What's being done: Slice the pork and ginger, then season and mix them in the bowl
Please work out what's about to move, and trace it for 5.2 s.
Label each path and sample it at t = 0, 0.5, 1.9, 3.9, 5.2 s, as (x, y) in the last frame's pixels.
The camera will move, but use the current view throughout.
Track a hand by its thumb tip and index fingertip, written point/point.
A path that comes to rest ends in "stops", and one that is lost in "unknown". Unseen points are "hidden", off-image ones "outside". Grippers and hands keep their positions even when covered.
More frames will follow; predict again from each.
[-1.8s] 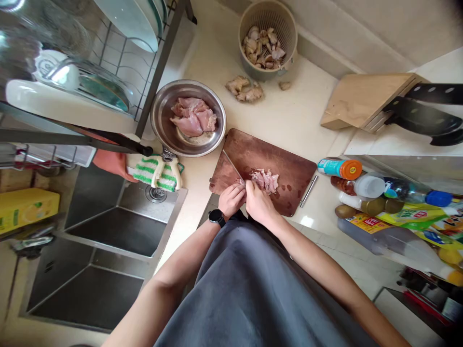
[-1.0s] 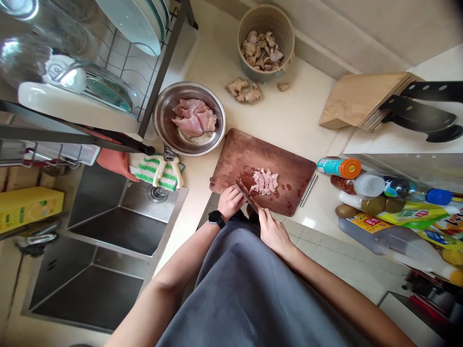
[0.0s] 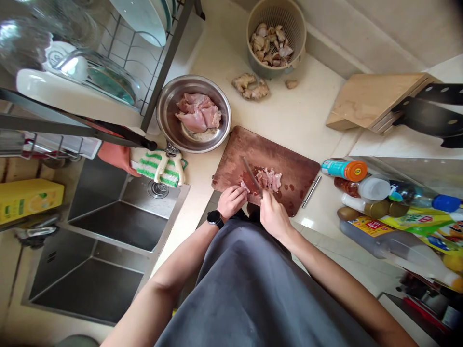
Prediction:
steel cleaver with black handle: (252, 175) (239, 185) (244, 189) (266, 206) (298, 213)
right hand: (264, 202)/(259, 190) (255, 207)/(250, 198) (260, 214)/(253, 203) (288, 215)/(278, 209) (300, 220)/(295, 214)

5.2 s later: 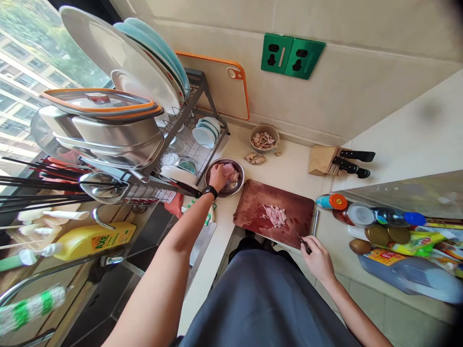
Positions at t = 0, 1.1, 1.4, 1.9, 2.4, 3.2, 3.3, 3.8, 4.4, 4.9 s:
steel cleaver with black handle: (300, 237) (280, 213) (277, 209) (245, 182) (290, 216) (294, 224) (294, 224) (293, 225) (293, 224) (263, 227)
bunch of sliced pork strips: (274, 215) (274, 212) (271, 207) (228, 177) (228, 185) stops
piece of raw pork: hidden hidden hidden hidden hidden hidden hidden (226, 172) (224, 171) (239, 201)
left hand: (226, 174)/(224, 166) (278, 210)/(276, 207) (273, 205)/(271, 202) (230, 176)/(229, 176) (230, 176)/(231, 171) (255, 212)/(258, 214) (245, 200)/(248, 200) (228, 174)/(228, 168) (220, 165)/(227, 165) (239, 196)/(243, 194)
right hand: (303, 242)/(299, 239) (280, 230)/(280, 236) (278, 226)/(280, 231) (249, 195)/(254, 202) (293, 228)/(297, 235) (296, 238)/(299, 246) (296, 238)/(298, 245) (296, 239)/(296, 245) (295, 238)/(295, 244) (274, 240)/(274, 247)

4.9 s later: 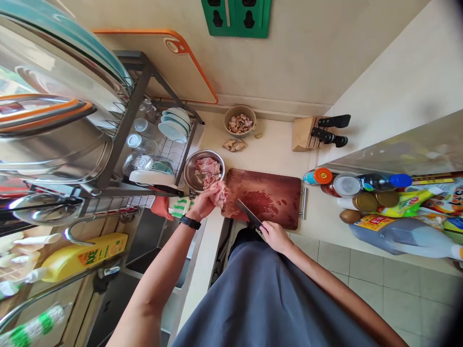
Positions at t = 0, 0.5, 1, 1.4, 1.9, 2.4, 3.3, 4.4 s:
steel cleaver with black handle: (250, 215) (278, 205) (273, 203) (273, 204) (274, 205) (270, 200) (258, 199) (262, 206)
piece of raw pork: (220, 194) (251, 203) (250, 201) (251, 201) (256, 201) (254, 199) (248, 198) (250, 197)
left hand: (218, 189)/(223, 186) (250, 197)/(247, 199) (248, 206)/(244, 195) (250, 205)/(247, 204) (251, 200)/(248, 201) (257, 203)/(260, 201) (260, 206)/(259, 208) (259, 205)/(257, 207)
right hand: (262, 226)/(263, 232) (289, 219)/(292, 227) (283, 218)/(283, 223) (282, 218)/(283, 224) (282, 218)/(284, 226) (280, 217)/(278, 217) (271, 218)/(267, 214) (276, 227)/(271, 218)

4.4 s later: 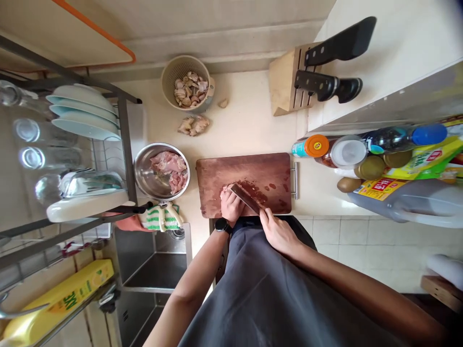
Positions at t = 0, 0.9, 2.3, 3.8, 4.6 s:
steel cleaver with black handle: (247, 199) (236, 171) (241, 183) (244, 181) (221, 182)
right hand: (267, 221)/(260, 210) (249, 190)/(247, 187) (255, 202)/(251, 197) (260, 203)/(255, 195) (243, 202)/(241, 199)

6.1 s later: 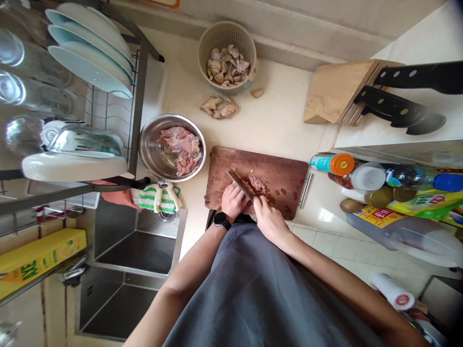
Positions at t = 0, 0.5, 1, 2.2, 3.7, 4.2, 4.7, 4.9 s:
steel cleaver with black handle: (241, 184) (246, 185) (246, 193) (243, 192) (245, 197) (244, 193) (245, 176) (237, 190)
right hand: (260, 209)/(255, 200) (263, 204)/(259, 201) (267, 219)/(259, 206) (264, 216)/(257, 204) (267, 220)/(258, 206) (261, 212)/(256, 204) (258, 198)/(253, 189) (260, 214)/(253, 202)

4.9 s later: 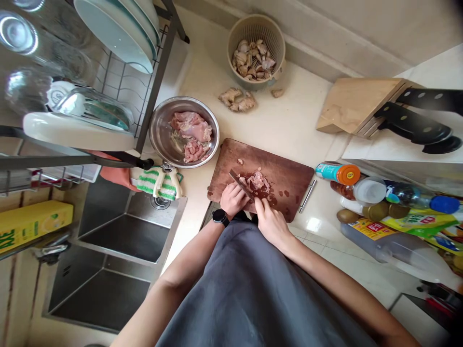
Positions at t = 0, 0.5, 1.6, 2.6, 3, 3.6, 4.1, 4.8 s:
steel cleaver with black handle: (242, 185) (228, 167) (246, 191) (253, 165) (243, 189) (237, 181) (251, 166) (244, 192)
right hand: (263, 212)/(256, 199) (248, 194)/(245, 188) (265, 218)/(258, 205) (261, 187)/(259, 178) (262, 216)/(255, 201) (255, 205)/(250, 199) (259, 188)/(257, 179) (259, 215)/(253, 203)

